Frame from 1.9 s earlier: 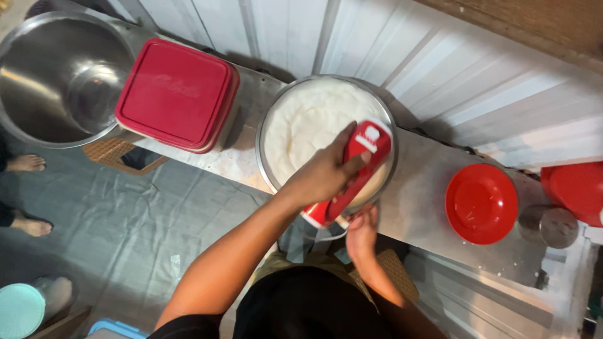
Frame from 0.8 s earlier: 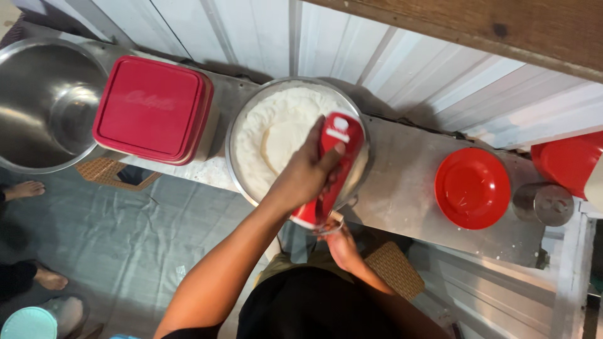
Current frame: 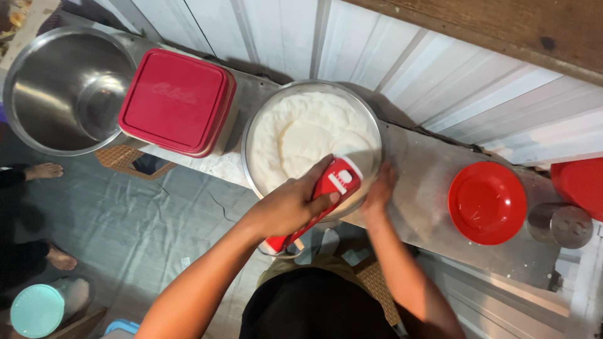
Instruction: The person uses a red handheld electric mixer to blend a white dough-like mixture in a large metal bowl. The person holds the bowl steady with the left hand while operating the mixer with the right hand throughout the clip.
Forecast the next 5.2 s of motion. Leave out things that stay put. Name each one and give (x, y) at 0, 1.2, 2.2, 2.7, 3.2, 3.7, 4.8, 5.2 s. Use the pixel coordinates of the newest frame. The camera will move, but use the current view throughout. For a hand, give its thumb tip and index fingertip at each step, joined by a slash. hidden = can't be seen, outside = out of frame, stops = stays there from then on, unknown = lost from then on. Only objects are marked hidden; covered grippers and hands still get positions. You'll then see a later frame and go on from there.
red handheld electric mixer: (316, 202) (311, 191) (327, 172) (299, 173) (342, 142) (313, 189) (293, 201) (325, 193)
left hand: (337, 197)/(327, 153) (329, 176)/(316, 142) (343, 157)/(327, 125) (316, 159)/(304, 126) (348, 116)/(329, 93) (331, 175)/(319, 141) (307, 189)/(292, 151) (340, 181)/(328, 140)
right hand: (389, 165)/(385, 161) (375, 192)/(369, 186) (375, 199)/(373, 191) (399, 162)/(391, 156) (372, 205)/(364, 202) (391, 165)/(386, 160) (379, 190)/(376, 182) (353, 209)/(349, 206)

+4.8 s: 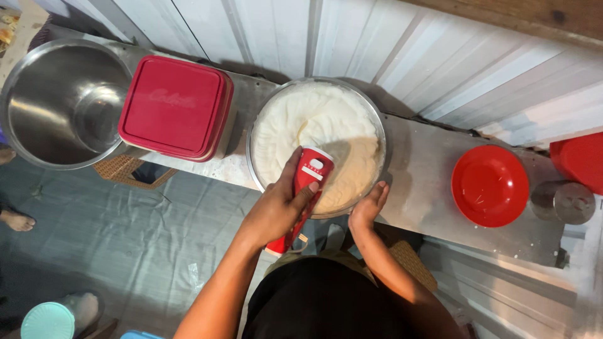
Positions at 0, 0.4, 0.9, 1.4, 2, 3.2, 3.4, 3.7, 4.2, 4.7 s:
red handheld electric mixer: (300, 200) (332, 190) (334, 196) (322, 202) (324, 197) (315, 188) (342, 187) (342, 134) (312, 186) (351, 137)
large metal bowl of white mixture: (318, 148) (308, 148) (308, 148) (308, 150) (312, 153) (330, 146) (322, 147) (319, 145) (322, 147) (317, 146)
left hand: (313, 187)/(296, 150) (346, 177)/(331, 137) (351, 187)/(339, 144) (334, 198)/(324, 155) (341, 187)/(326, 143) (333, 172)/(315, 132) (360, 174)/(345, 136) (351, 112)/(331, 84) (327, 174)/(312, 136) (361, 116)/(338, 87)
right hand: (383, 183)/(379, 175) (358, 204)/(354, 201) (385, 179)/(376, 175) (377, 179)/(371, 172) (390, 138)/(380, 137) (407, 152)/(401, 147) (375, 201)/(368, 197) (391, 187)/(377, 180) (393, 169)/(392, 164) (395, 173)/(383, 177)

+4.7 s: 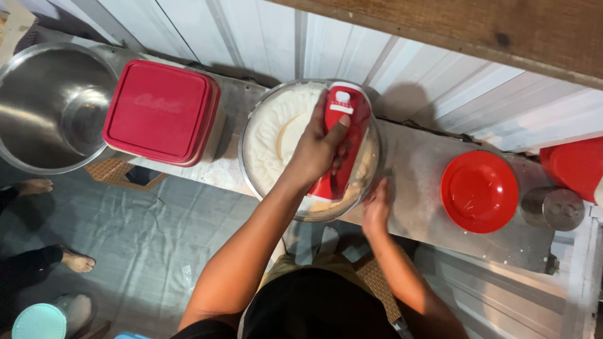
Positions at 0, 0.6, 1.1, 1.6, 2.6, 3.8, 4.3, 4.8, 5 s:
red handheld electric mixer: (338, 141) (328, 182) (318, 180) (338, 147) (317, 147) (308, 193) (323, 161) (305, 192) (297, 198)
left hand: (346, 121)/(326, 91) (343, 166)/(331, 135) (336, 164)/(325, 130) (348, 120)/(331, 96) (323, 130)/(305, 101) (327, 177)/(314, 138) (336, 153)/(314, 117) (330, 188)/(312, 135) (318, 197)/(301, 147)
right hand: (387, 177)/(375, 181) (377, 187)/(375, 181) (389, 149)/(376, 147) (360, 207)/(354, 203) (374, 204)/(368, 199) (389, 138)/(377, 142) (349, 209)/(344, 204) (386, 146)/(380, 141) (378, 163)/(376, 156)

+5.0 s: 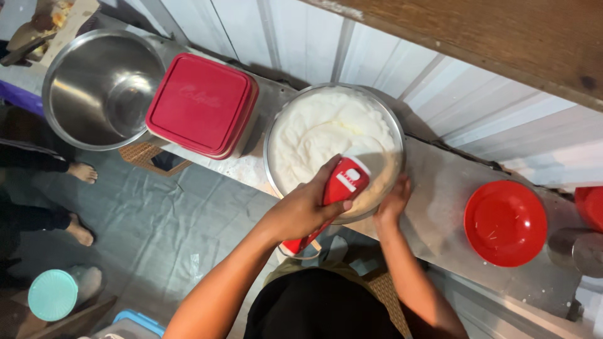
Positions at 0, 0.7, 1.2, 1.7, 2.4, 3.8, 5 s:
red handheld electric mixer: (326, 204) (337, 203) (367, 162) (349, 203) (341, 206) (350, 159) (312, 195)
large metal bowl of white mixture: (334, 153) (340, 159) (338, 156) (342, 160) (340, 158) (341, 165) (339, 159)
left hand: (348, 206)/(334, 154) (362, 201)/(350, 150) (383, 153)/(361, 112) (369, 201)/(360, 154) (362, 215)/(362, 163) (365, 151)/(345, 113) (329, 193)/(322, 151)
right hand: (404, 178)/(401, 171) (411, 173)/(402, 166) (391, 210)/(378, 207) (402, 192)/(395, 185) (417, 161)/(404, 158) (385, 217)/(377, 215) (407, 171)/(403, 169)

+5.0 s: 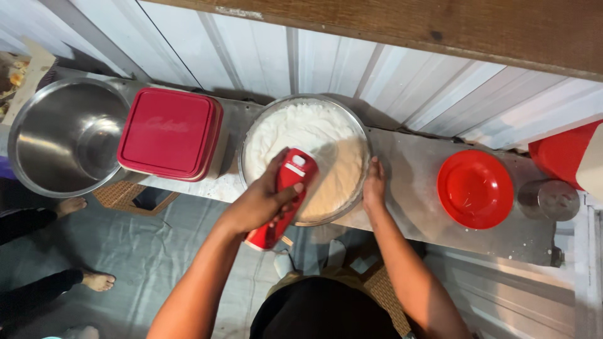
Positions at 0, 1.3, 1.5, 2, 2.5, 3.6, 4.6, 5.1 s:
red handheld electric mixer: (283, 198) (284, 195) (280, 197) (291, 197) (296, 191) (297, 204) (312, 213) (318, 178)
left hand: (297, 192)/(285, 154) (298, 183)/(278, 146) (294, 187)/(275, 150) (305, 187)/(290, 148) (308, 182)/(296, 143) (317, 200)/(306, 157) (333, 219)/(330, 168) (333, 175)/(321, 132)
right hand: (377, 160)/(375, 159) (358, 205)/(347, 208) (359, 205)/(348, 206) (356, 206)/(350, 209) (357, 247)/(358, 251) (380, 263)/(380, 261) (366, 249)/(371, 257) (388, 190)/(376, 194)

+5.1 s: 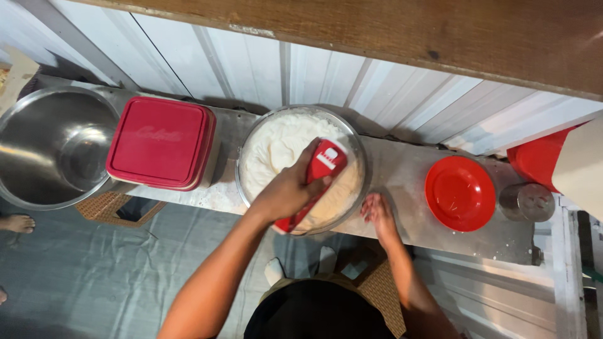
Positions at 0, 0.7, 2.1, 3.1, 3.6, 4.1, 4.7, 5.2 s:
red handheld electric mixer: (311, 186) (330, 159) (306, 203) (308, 161) (286, 198) (312, 166) (313, 164) (298, 210)
large metal bowl of white mixture: (301, 169) (300, 172) (290, 170) (285, 172) (296, 170) (291, 168) stops
left hand: (326, 183)/(313, 140) (343, 141)/(317, 112) (323, 197)/(316, 157) (317, 144)/(295, 119) (302, 192)/(292, 155) (320, 149)/(299, 120) (319, 143)/(303, 117) (316, 210)/(312, 166)
right hand: (379, 196)/(367, 200) (355, 217)/(351, 208) (362, 170)/(353, 168) (342, 213)/(337, 206) (368, 161)/(361, 157) (364, 184)/(351, 181) (338, 221)/(338, 212) (362, 155)/(353, 155)

